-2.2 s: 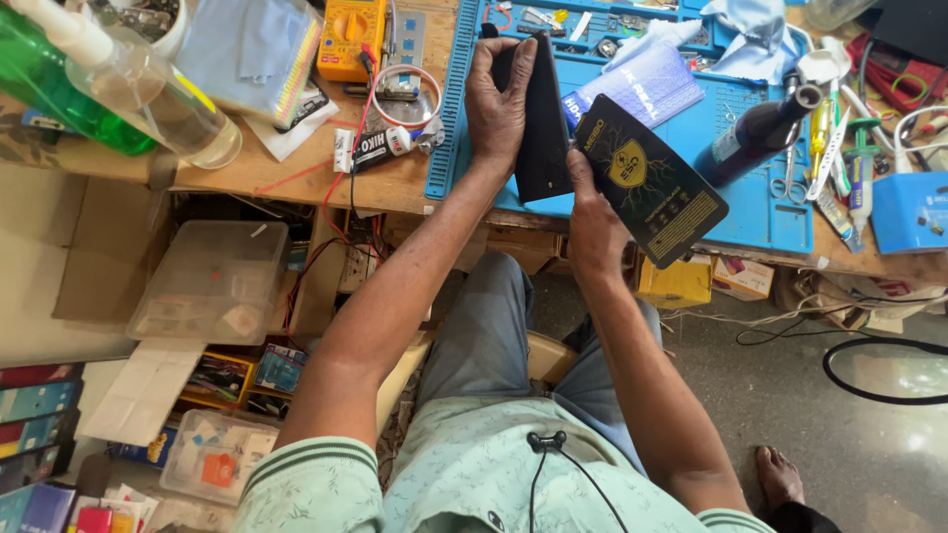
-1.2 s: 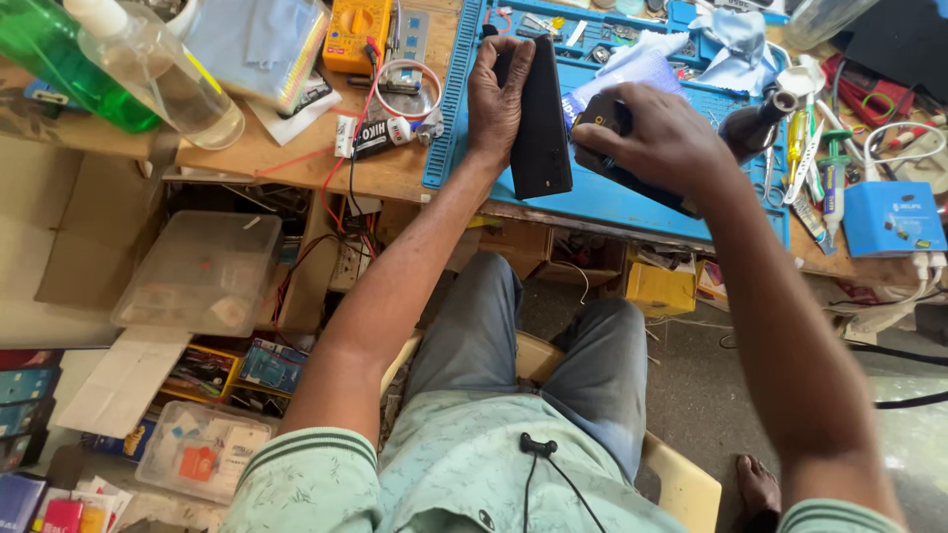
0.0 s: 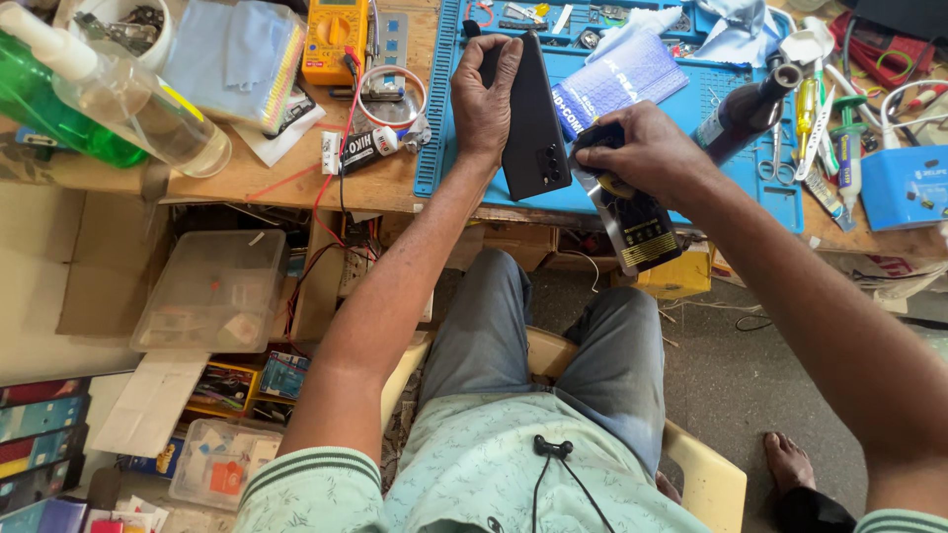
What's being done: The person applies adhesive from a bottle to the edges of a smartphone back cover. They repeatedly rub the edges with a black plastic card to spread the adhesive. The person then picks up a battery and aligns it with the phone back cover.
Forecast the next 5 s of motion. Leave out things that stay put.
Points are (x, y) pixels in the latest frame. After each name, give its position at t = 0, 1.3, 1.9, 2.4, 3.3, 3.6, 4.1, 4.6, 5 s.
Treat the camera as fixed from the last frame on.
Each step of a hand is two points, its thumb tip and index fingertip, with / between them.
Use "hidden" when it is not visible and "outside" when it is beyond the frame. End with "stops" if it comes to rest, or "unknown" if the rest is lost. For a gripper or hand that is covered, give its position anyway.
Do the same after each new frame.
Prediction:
black and yellow plastic card: (628, 203) (625, 192) (648, 229) (633, 230) (637, 226) (636, 227) (638, 224) (633, 214) (623, 210)
right hand: (578, 158)/(580, 154) (570, 149)/(579, 152) (594, 187)/(603, 190) (587, 185)/(594, 188) (593, 182)/(599, 179) (592, 182)/(600, 178) (591, 181)/(599, 177) (581, 172)/(588, 172) (576, 160)/(583, 162)

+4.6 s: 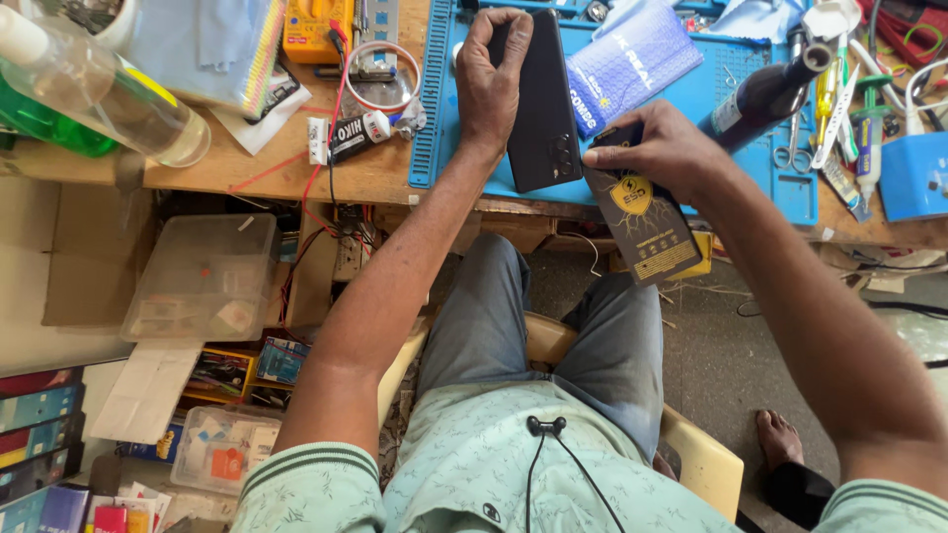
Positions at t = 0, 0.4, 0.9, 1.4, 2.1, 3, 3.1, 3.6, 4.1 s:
black and yellow plastic card: (641, 206) (631, 202) (624, 182) (623, 175) (616, 169) (638, 143) stops
dark brown bottle: (761, 101) (761, 101) (761, 101) (761, 101) (761, 101) (762, 99) (762, 87) (648, 49) (621, 50)
left hand: (527, 23)/(530, 31) (537, 27)/(539, 29) (542, 25)/(544, 30) (533, 25)/(538, 31) (539, 28)/(540, 37) (545, 34)/(548, 47) (542, 29)/(548, 41) (526, 22)/(540, 25) (528, 22)/(543, 29)
right hand: (587, 161)/(594, 160) (582, 149)/(589, 150) (577, 121)/(582, 125) (580, 117)/(582, 122) (579, 104)/(579, 104) (717, 130)/(805, 75) (697, 124)/(763, 73) (659, 71)/(663, 21) (651, 45)/(629, 34)

